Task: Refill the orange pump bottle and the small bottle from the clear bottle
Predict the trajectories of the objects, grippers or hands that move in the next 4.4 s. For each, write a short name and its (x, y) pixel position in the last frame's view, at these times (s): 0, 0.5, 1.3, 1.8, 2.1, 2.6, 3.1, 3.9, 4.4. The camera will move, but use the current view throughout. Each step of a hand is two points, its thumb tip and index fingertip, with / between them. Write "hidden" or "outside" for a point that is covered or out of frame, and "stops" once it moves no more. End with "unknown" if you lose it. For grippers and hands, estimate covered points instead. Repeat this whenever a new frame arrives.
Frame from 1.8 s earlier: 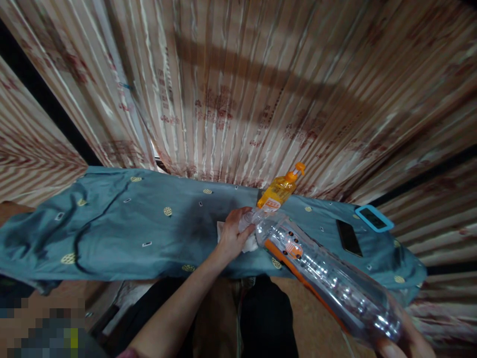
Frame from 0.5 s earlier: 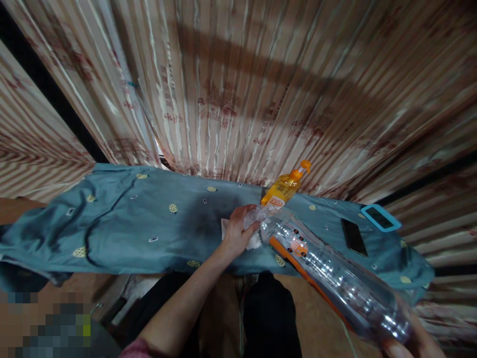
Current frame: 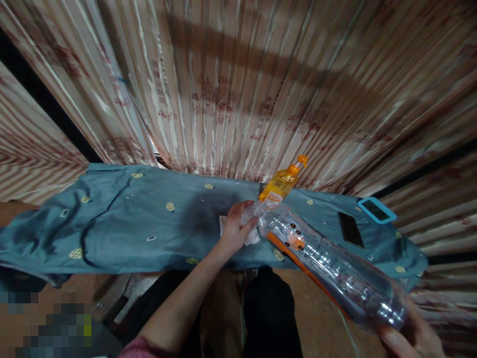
right hand: (366, 312)/(364, 275) (378, 306)/(371, 271) (365, 309)/(363, 271) unknown

